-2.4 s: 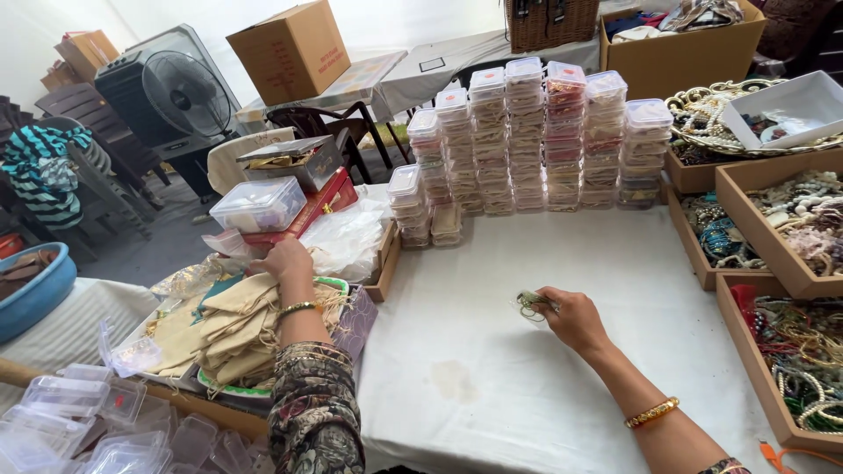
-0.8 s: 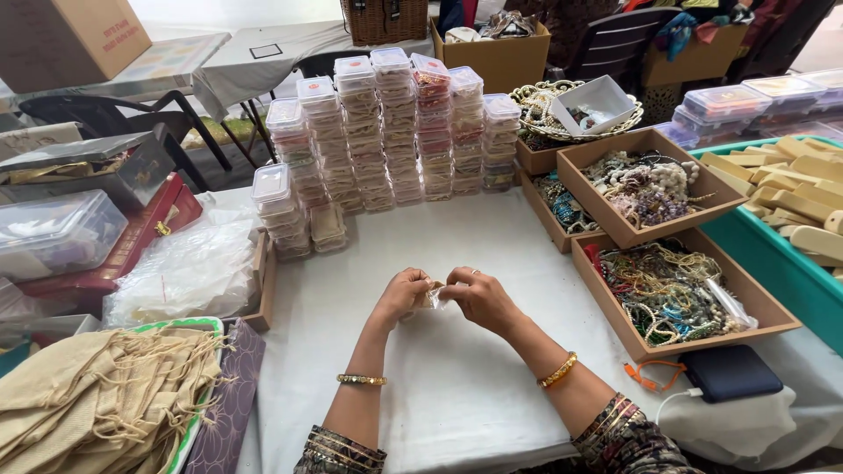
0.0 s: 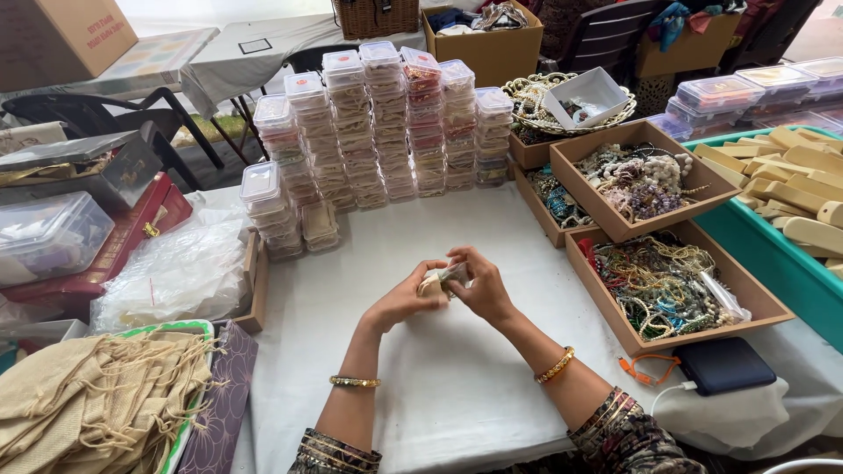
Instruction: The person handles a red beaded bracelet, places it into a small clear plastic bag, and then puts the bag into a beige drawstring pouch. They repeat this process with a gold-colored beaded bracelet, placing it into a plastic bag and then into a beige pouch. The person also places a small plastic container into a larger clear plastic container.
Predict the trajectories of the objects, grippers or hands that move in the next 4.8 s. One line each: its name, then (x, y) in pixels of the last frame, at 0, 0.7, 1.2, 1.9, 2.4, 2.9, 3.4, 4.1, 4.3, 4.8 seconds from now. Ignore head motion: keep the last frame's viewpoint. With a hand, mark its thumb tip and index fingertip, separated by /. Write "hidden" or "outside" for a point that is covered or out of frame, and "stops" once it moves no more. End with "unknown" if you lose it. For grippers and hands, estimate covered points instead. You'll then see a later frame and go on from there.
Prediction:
beige drawstring pouch: (429, 284) (419, 309) (423, 310) (421, 317) (424, 322) (428, 325) (426, 297) (433, 302) stops
left hand: (444, 291)/(444, 269) (437, 291)/(434, 282) (436, 285)/(432, 286) (435, 286)/(432, 285) (438, 288)/(433, 289) (439, 287)/(435, 288) (422, 268)/(418, 270) (434, 283)/(439, 264) (433, 282)/(438, 267) (438, 290)/(436, 278)
right hand: (446, 282)/(448, 257) (443, 286)/(443, 253) (442, 290)/(439, 259) (445, 295)/(436, 259) (443, 300)/(431, 268) (445, 294)/(431, 267) (438, 293)/(439, 257) (445, 280)/(451, 265) stops

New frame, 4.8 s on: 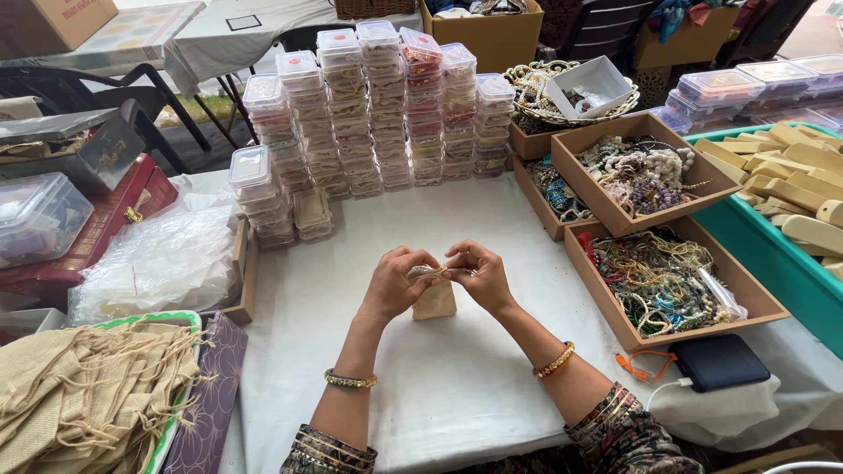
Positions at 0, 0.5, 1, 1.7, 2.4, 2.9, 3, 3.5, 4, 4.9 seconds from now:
beige drawstring pouch: (433, 296) (432, 300) (432, 302) (434, 290) (429, 293) (430, 287) (429, 289) (427, 293) (437, 275) (443, 285)
left hand: (437, 281)/(435, 268) (433, 272)/(437, 259) (433, 276)/(436, 274) (436, 279)/(426, 254) (423, 264)/(420, 267) (421, 257)/(417, 263) (422, 258)/(417, 263) (432, 267)/(430, 266) (442, 285)/(440, 266) (438, 264)/(438, 262)
right hand: (443, 270)/(448, 260) (441, 279)/(439, 273) (442, 278)/(446, 274) (447, 266)/(449, 263) (437, 291)/(430, 270) (430, 290)/(430, 270) (434, 286)/(438, 272) (431, 296)/(439, 286) (445, 271)/(449, 269) (447, 264)/(446, 264)

